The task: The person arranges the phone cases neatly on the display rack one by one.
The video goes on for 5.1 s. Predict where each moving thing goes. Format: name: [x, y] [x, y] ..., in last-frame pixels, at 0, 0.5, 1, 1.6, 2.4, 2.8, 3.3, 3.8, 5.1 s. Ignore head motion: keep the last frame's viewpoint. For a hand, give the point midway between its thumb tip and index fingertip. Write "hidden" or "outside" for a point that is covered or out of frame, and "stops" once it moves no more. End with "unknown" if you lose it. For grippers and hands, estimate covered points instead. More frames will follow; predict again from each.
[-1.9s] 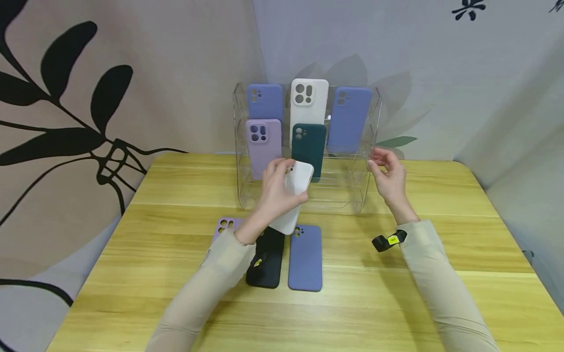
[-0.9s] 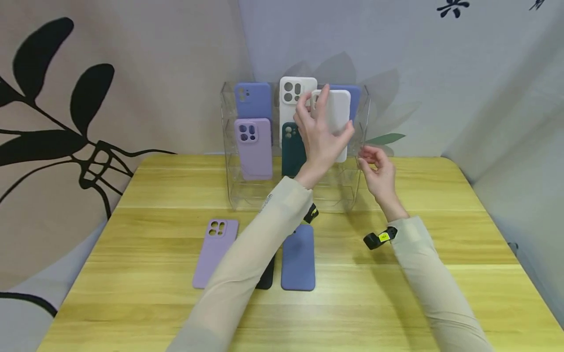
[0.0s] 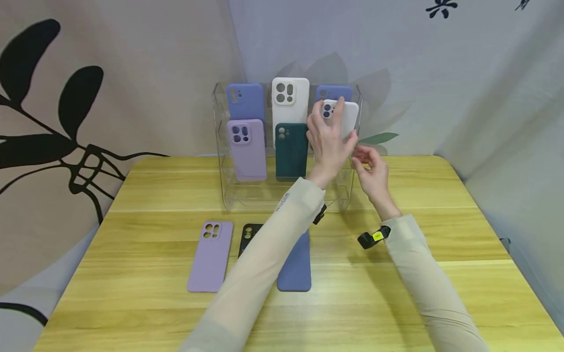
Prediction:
white phone case: [337, 133] [335, 145] [335, 152] stops
left hand: [343, 114] [341, 125] [340, 134] [338, 134] [330, 136] [315, 148] [295, 164] [267, 181] [218, 223]

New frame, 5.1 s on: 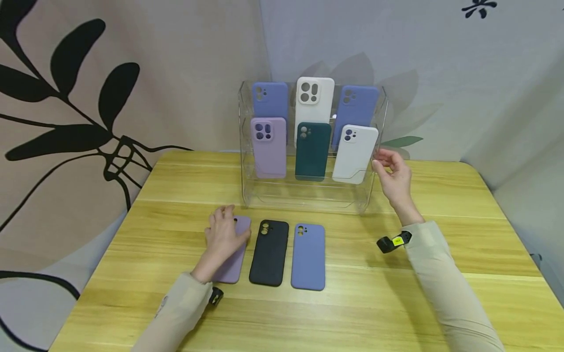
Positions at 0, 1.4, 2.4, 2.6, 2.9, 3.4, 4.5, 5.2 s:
lilac phone case: [230, 249] [239, 236] [264, 207] [269, 197] [275, 176] [274, 166] [272, 173] [270, 174]
left hand: [237, 218] [246, 212] [265, 185] [270, 175] [276, 156] [274, 147] [274, 157] [271, 157]

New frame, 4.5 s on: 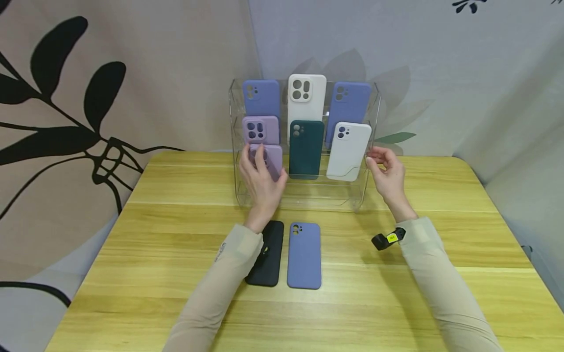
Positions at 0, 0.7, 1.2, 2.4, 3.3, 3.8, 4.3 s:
left hand: [267, 156] [264, 156] [263, 161] [254, 173] [265, 222] [265, 233] [266, 236]

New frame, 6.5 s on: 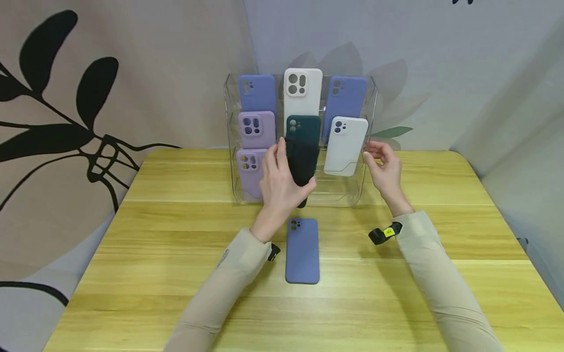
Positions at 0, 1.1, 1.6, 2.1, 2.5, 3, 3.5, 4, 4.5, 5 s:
left hand: [294, 157] [297, 159] [295, 163] [295, 165] [295, 167] [296, 179] [291, 203] [291, 224] [298, 234] [301, 237]

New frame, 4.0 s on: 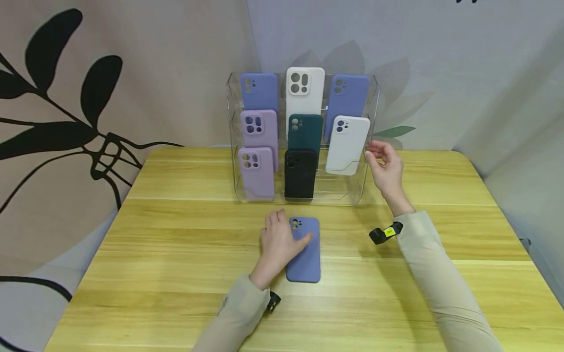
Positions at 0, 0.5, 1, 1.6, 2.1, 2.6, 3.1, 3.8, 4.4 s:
periwinkle blue phone case: [303, 249] [303, 249] [306, 250] [303, 250] [305, 236] [314, 211] [327, 185] [349, 158] [349, 166]
left hand: [293, 223] [300, 232] [303, 236] [303, 238] [303, 221] [309, 198] [322, 175] [342, 146] [344, 153]
right hand: [363, 149] [363, 149] [363, 149] [363, 149] [363, 149] [363, 149] [363, 149] [362, 150] [367, 160]

